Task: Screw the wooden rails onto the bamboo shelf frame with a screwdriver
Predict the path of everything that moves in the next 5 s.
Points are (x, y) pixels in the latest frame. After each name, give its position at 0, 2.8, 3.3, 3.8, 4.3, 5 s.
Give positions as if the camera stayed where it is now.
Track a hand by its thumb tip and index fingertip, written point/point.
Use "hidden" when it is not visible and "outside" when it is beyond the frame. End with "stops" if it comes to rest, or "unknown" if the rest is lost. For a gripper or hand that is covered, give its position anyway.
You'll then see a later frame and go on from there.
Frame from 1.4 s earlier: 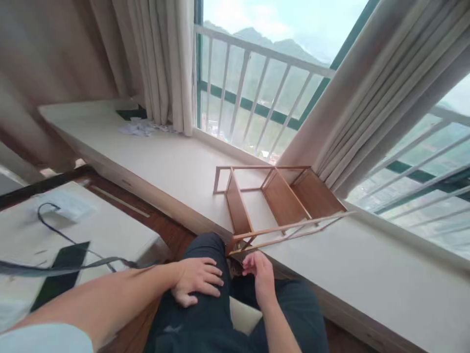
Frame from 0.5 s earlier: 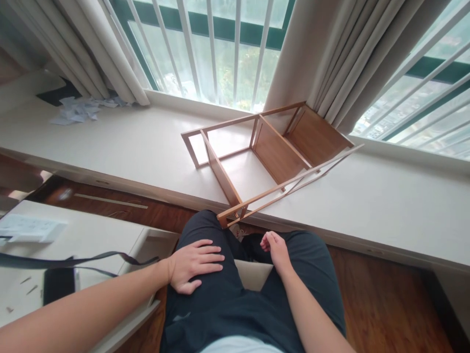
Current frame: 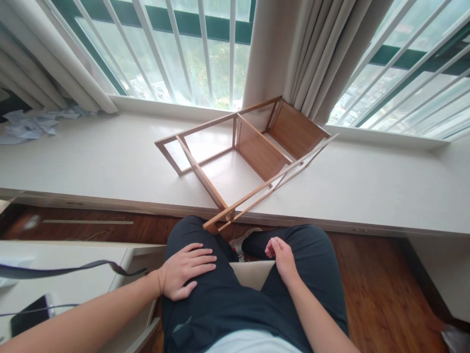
small metal screwdriver: hidden hidden hidden hidden (251, 241) (237, 232)

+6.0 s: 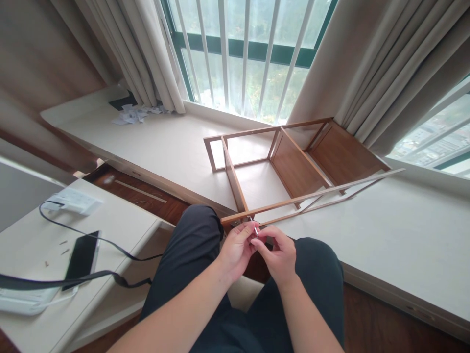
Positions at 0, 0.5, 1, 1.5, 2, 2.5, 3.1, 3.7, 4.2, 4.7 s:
right hand: (254, 240)/(258, 237) (253, 238)/(259, 235) (255, 237)/(258, 238) (262, 231)/(257, 237) (258, 237)/(260, 241) (252, 241)/(259, 241) (255, 237)/(258, 240) (264, 230)/(259, 241) (262, 232)/(259, 240) (257, 236)/(259, 239)

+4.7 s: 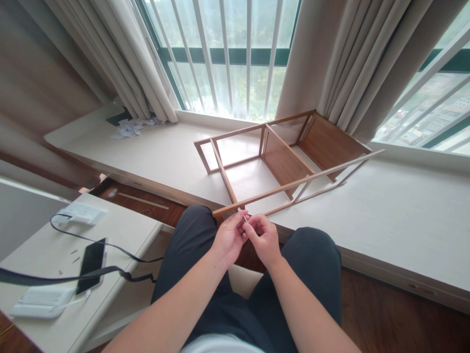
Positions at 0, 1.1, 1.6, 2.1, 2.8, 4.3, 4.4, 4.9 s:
left hand: (244, 212)/(245, 213) (244, 211)/(244, 212) (245, 210)/(245, 215) (246, 212)/(246, 214) (243, 212)/(244, 212) (185, 286)/(193, 263) (184, 288)/(192, 264) (182, 284)/(190, 263)

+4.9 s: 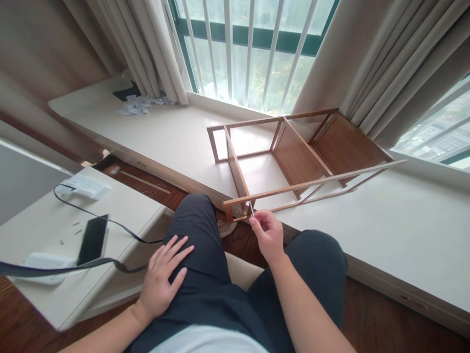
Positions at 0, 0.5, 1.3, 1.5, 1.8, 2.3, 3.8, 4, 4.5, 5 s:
right hand: (252, 219)/(254, 221) (254, 219)/(254, 220) (257, 217)/(253, 220) (257, 218)/(252, 220) (258, 217)/(253, 219) (260, 216)/(252, 219) (261, 216)/(252, 218) (261, 216)/(253, 218) (258, 218)/(251, 219) (255, 218)/(250, 219)

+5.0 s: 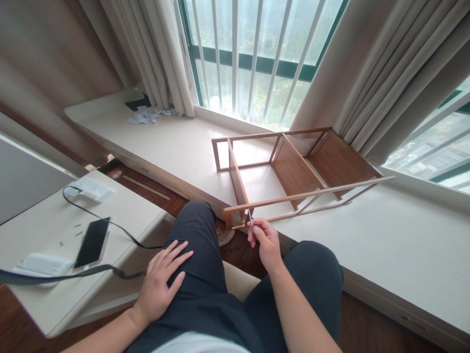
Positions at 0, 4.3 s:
right hand: (254, 225)/(250, 226) (299, 248)/(289, 241)

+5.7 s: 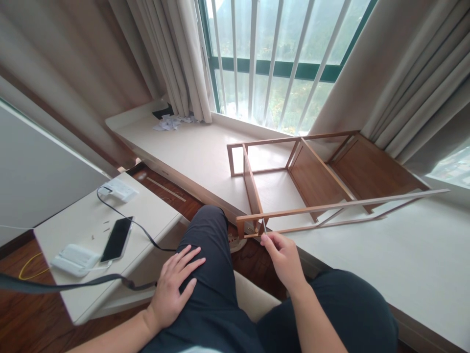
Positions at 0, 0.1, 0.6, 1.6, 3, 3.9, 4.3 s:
right hand: (264, 236)/(263, 248) (264, 235)/(262, 247) (264, 233)/(261, 240) (260, 241)/(260, 232) (268, 236)/(268, 235) (266, 237)/(270, 239) (266, 237)/(268, 240)

